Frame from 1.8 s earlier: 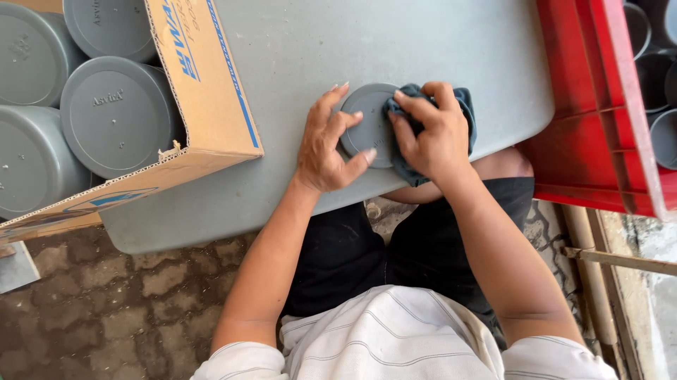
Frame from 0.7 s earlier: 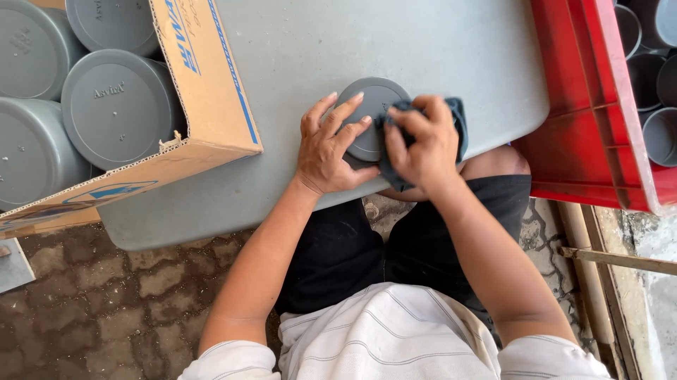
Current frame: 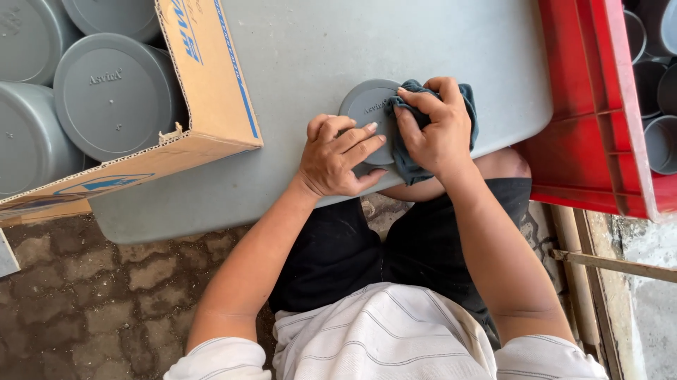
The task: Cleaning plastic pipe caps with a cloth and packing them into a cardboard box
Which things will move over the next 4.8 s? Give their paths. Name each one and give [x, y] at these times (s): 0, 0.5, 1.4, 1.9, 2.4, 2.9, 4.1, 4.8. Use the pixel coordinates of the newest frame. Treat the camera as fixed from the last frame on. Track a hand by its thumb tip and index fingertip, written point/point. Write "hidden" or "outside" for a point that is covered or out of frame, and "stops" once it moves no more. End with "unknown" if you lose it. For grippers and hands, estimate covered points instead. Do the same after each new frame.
gray plastic pipe cap: [379, 121] [381, 120] [381, 120] [381, 119] [371, 119] [373, 135] [375, 144] [388, 132]
dark teal cloth: [434, 127] [434, 128] [424, 148] [430, 144] [414, 126] [412, 127] [411, 128] [420, 129]
left hand: [384, 166]/[383, 140] [381, 167]/[383, 117] [377, 154]/[380, 119] [380, 154]/[384, 120] [375, 163]/[358, 111] [376, 161]/[357, 120] [397, 163]/[385, 123] [380, 133]/[374, 98]
right hand: [403, 107]/[401, 91] [404, 110]/[404, 92] [378, 161]/[376, 143] [386, 151]/[387, 130] [389, 157]/[395, 124] [421, 132]/[420, 101] [409, 148]/[405, 120] [432, 142]/[447, 97]

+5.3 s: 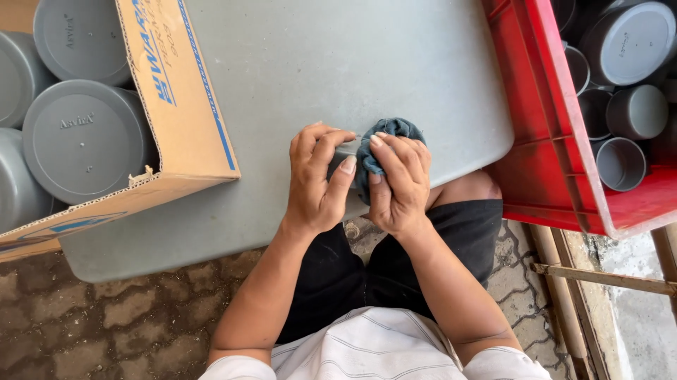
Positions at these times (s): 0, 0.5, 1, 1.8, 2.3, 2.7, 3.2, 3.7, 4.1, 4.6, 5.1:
gray plastic pipe cap: [353, 158] [354, 158] [357, 161] [360, 167] [353, 167] [357, 165] [358, 171] [361, 155] [361, 156] [356, 165] [355, 168]
dark teal cloth: [386, 148] [387, 145] [390, 148] [392, 152] [393, 148] [395, 151] [403, 147] [402, 150] [400, 146] [395, 148] [401, 150]
left hand: [351, 160]/[354, 138] [364, 156]/[353, 143] [339, 153]/[351, 138] [361, 176]/[366, 143] [374, 165]/[356, 125] [363, 174]/[360, 146] [355, 167]/[352, 152] [345, 158]/[351, 132] [350, 164]/[346, 133] [363, 175]/[346, 127] [360, 182]/[363, 147]
right hand: [371, 172]/[372, 140] [379, 163]/[376, 135] [398, 157]/[390, 134] [384, 172]/[380, 145] [391, 162]/[383, 137] [382, 169]/[381, 144] [403, 152]/[388, 133] [410, 141]/[394, 125] [408, 150]/[400, 121] [387, 160]/[383, 133] [376, 167]/[374, 137]

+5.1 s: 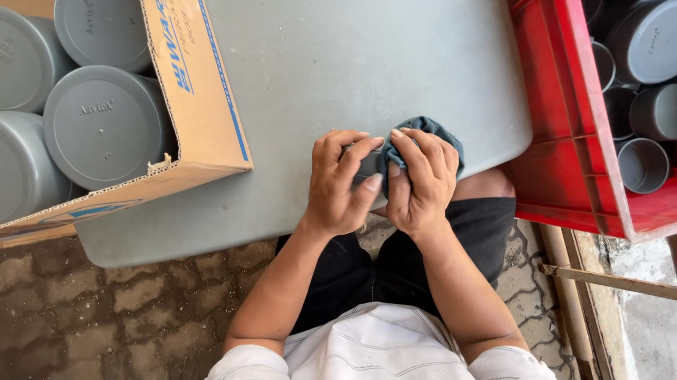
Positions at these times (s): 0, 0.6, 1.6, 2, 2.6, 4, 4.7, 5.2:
gray plastic pipe cap: [371, 165] [366, 174] [367, 170] [371, 165] [375, 162] [370, 156] [375, 148] [362, 155]
left hand: [376, 179]/[379, 144] [371, 185]/[372, 140] [373, 173]/[379, 147] [377, 175]/[382, 141] [385, 175]/[386, 120] [365, 164]/[369, 126] [383, 164]/[378, 117] [336, 127]/[340, 116]
right hand: [393, 164]/[392, 133] [386, 182]/[387, 152] [379, 174]/[379, 145] [401, 168]/[394, 138] [391, 163]/[391, 136] [421, 149]/[409, 124] [402, 160]/[399, 126] [396, 145]/[401, 126]

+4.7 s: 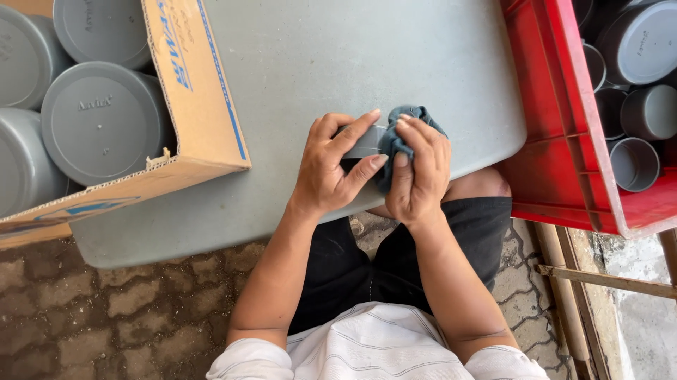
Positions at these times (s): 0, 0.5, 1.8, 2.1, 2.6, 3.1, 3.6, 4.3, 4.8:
gray plastic pipe cap: [372, 145] [360, 153] [353, 165] [348, 173] [352, 178] [351, 174] [354, 165] [351, 169] [353, 172]
dark teal cloth: [407, 137] [412, 133] [409, 170] [407, 150] [416, 170] [408, 174] [418, 142] [417, 142] [423, 145]
left hand: [380, 160]/[376, 114] [334, 124]/[337, 114] [333, 132]/[342, 122] [363, 126]/[364, 132] [349, 141]/[347, 140] [333, 144]/[347, 132] [328, 135]/[336, 126] [326, 133]/[340, 122] [349, 142]/[365, 121]
right hand: [399, 156]/[397, 122] [393, 143]/[398, 124] [384, 160]/[381, 146] [372, 150]/[365, 143] [378, 162]/[374, 151] [382, 166]/[378, 151] [371, 141]/[366, 128] [364, 143]/[359, 132] [363, 143]/[360, 137]

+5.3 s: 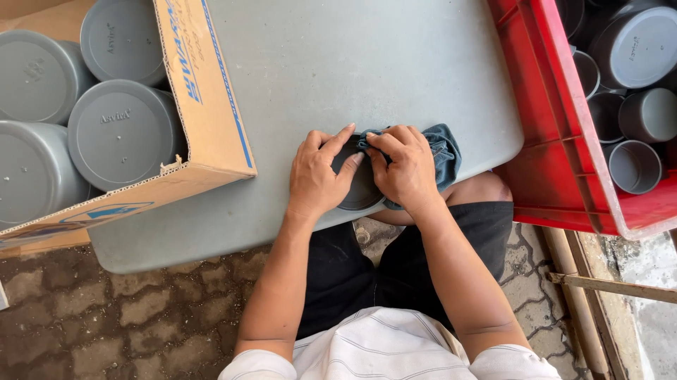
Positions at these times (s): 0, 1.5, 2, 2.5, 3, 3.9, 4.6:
dark teal cloth: [427, 156] [395, 189] [394, 196] [400, 187] [401, 195] [388, 184] [386, 175]
left hand: [357, 157]/[352, 129] [372, 212]/[340, 135] [366, 224]/[365, 134] [378, 213]/[354, 126] [376, 220]/[362, 132] [371, 222]/[348, 134] [367, 208]/[331, 129]
right hand: [371, 147]/[368, 139] [375, 158]/[376, 141] [384, 166]/[375, 151] [383, 158]/[385, 144] [374, 155]/[368, 145] [379, 161]/[376, 145] [379, 161]/[382, 144]

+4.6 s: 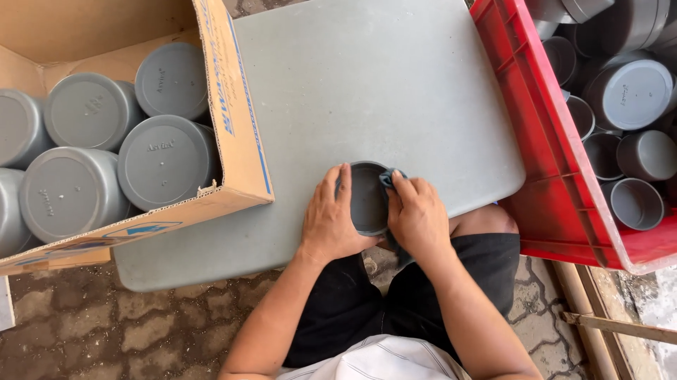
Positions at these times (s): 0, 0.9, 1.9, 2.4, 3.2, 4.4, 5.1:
gray plastic pipe cap: [367, 198] [354, 204] [372, 211] [370, 207] [366, 206] [362, 211] [358, 207]
dark teal cloth: [396, 207] [387, 204] [400, 208] [411, 212] [398, 218] [407, 218] [404, 218]
left hand: [377, 237]/[346, 163] [351, 173]/[352, 163] [353, 188]/[357, 179] [351, 180]/[355, 169] [345, 180]/[350, 172] [354, 175]/[360, 173] [348, 171]/[357, 162]
right hand: [390, 193]/[392, 178] [364, 194]/[364, 178] [386, 191]/[394, 184] [385, 188]/[397, 182] [384, 188]/[397, 186] [371, 189]/[378, 181] [364, 191]/[369, 177]

